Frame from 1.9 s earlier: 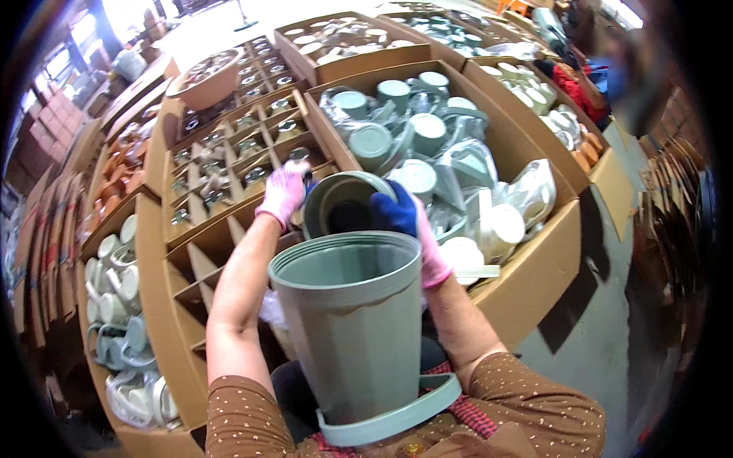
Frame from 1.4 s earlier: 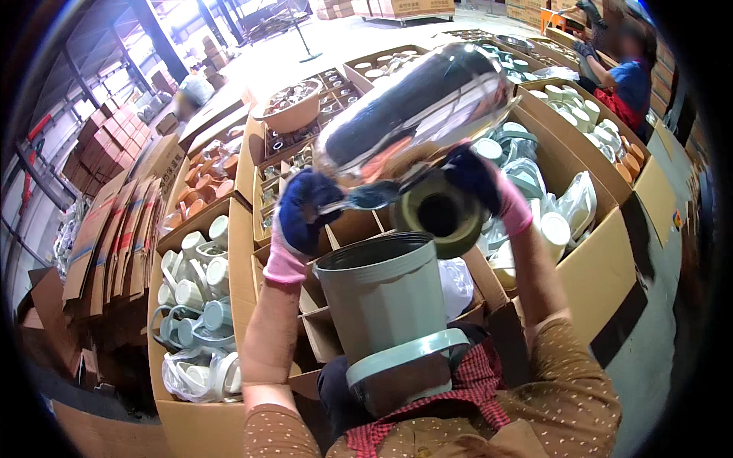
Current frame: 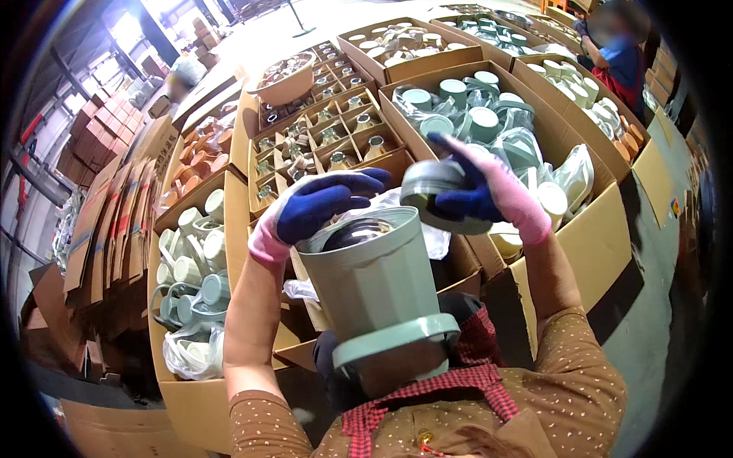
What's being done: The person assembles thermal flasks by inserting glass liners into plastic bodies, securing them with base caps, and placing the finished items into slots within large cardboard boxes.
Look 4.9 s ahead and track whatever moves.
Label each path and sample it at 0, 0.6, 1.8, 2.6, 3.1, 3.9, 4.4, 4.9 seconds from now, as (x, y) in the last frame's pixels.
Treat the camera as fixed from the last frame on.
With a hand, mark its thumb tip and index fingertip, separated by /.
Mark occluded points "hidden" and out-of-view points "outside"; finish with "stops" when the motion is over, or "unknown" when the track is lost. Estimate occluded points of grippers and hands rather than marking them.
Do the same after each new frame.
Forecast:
green plastic flask body with handle: (376, 300) (376, 300) (376, 300) (382, 288) (390, 294) (384, 300) (371, 305) (393, 297)
green threaded base cap: (442, 197) (311, 140) (302, 143) (359, 197) (373, 215) (381, 204) (361, 222) (392, 207)
left hand: (362, 196)/(386, 193) (283, 164)/(276, 132) (281, 178)/(254, 151) (308, 224)/(323, 182) (309, 216)/(341, 208) (352, 196)/(352, 187) (315, 217)/(318, 202) (336, 213)/(343, 199)
right hand: (439, 198)/(434, 137) (372, 121)/(363, 79) (382, 152)/(378, 121) (405, 177)/(379, 162) (411, 207)/(393, 188) (435, 130)/(399, 158) (437, 148)/(388, 185) (450, 141)/(407, 167)

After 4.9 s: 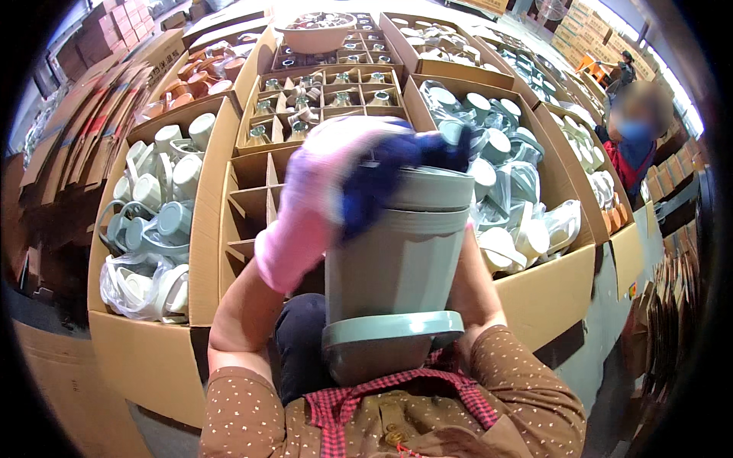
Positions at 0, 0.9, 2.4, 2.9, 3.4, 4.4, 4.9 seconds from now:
green plastic flask body with handle: (395, 281) (390, 286) (403, 271) (403, 271) (413, 331) (672, 198) (605, 183)
green threaded base cap: (421, 187) (408, 196) (417, 182) (417, 182) hidden hidden hidden
clear plastic bag: (476, 218) (476, 218) (376, 113) (424, 163) (418, 257) (644, 207) (586, 193)
left hand: (379, 170)/(389, 158) (367, 176)/(396, 170) (357, 79)/(364, 69) (328, 176)/(322, 161) (376, 369)/(401, 359) (669, 158)/(666, 171) (507, 202)/(510, 190)
right hand: (484, 148)/(442, 155) (478, 146)/(430, 170) (406, 140)/(412, 138) (477, 217)/(478, 196) (396, 457)/(385, 434) (696, 222)/(692, 203) (623, 177)/(625, 169)

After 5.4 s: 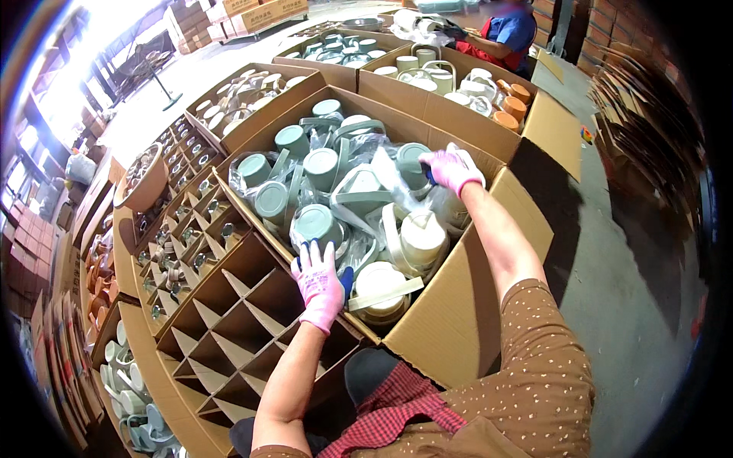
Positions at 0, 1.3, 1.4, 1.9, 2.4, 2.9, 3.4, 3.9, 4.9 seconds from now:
green plastic flask body with handle: (412, 169) (396, 152) stops
clear plastic bag: (395, 177) (380, 171) (380, 171) hidden hidden hidden hidden hidden hidden
empty cardboard box with dividers: (246, 338) (248, 352) (245, 352) (250, 344) (255, 345) (257, 340) (260, 339) (252, 335) (54, 293)
left hand: (347, 269)/(328, 244) (316, 373)/(306, 360) (307, 403)/(302, 394) (255, 403)/(273, 390) (276, 402)/(283, 399) (270, 412)/(276, 405) (265, 412)/(272, 403) (269, 408)/(271, 407) outside/(161, 452)
right hand: (430, 168)/(421, 163) (374, 221)/(383, 202) (377, 214)/(383, 197) (287, 255)/(282, 247) (305, 266)/(313, 269) (301, 270)/(310, 276) (299, 272)/(308, 270) (302, 260)/(303, 259) unknown

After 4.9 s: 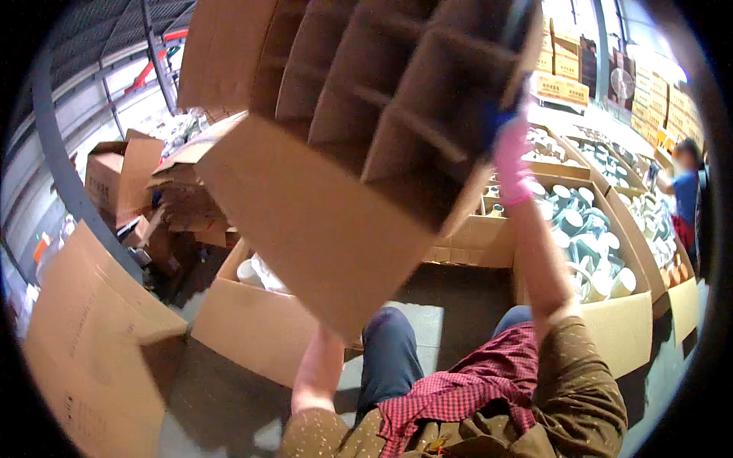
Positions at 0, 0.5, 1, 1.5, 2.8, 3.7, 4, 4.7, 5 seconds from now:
empty cardboard box with dividers: (366, 114) (283, 213) (278, 186) stops
left hand: (333, 247)/(344, 243) (257, 306)/(233, 293) (225, 267)/(196, 248) (452, 318)/(456, 314) (442, 317)/(440, 324) (468, 230)/(468, 230) (456, 232)/(452, 235) (369, 141)/(373, 129) (317, 102)/(309, 95)
right hand: (522, 87)/(509, 75) (407, 175)/(418, 160) (368, 273)/(365, 259) (550, 296)/(552, 300) (543, 323)/(550, 327) (546, 303)/(555, 311) (535, 220)/(537, 221) (446, 201)/(442, 200) (424, 202)/(418, 184)

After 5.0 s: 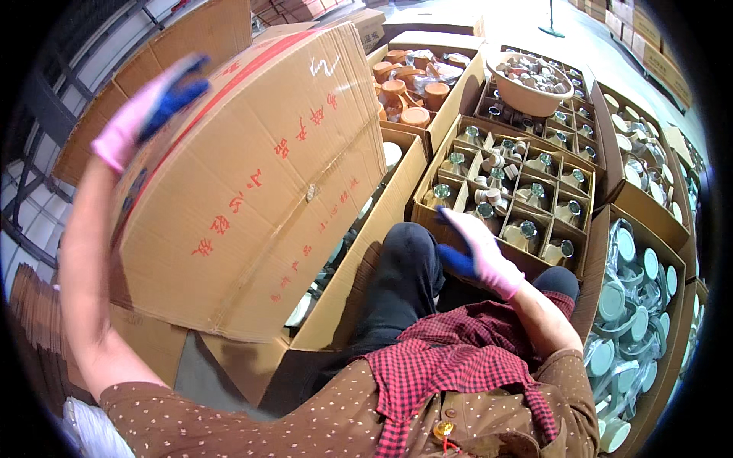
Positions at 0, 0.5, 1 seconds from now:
empty cardboard box with dividers: (246, 183) (261, 174) (270, 164)
left hand: (210, 94)/(215, 69) (221, 107)/(228, 93) (222, 110)/(231, 92)
right hand: (440, 248)/(442, 214) (293, 227)/(292, 212) (378, 126)/(384, 126)

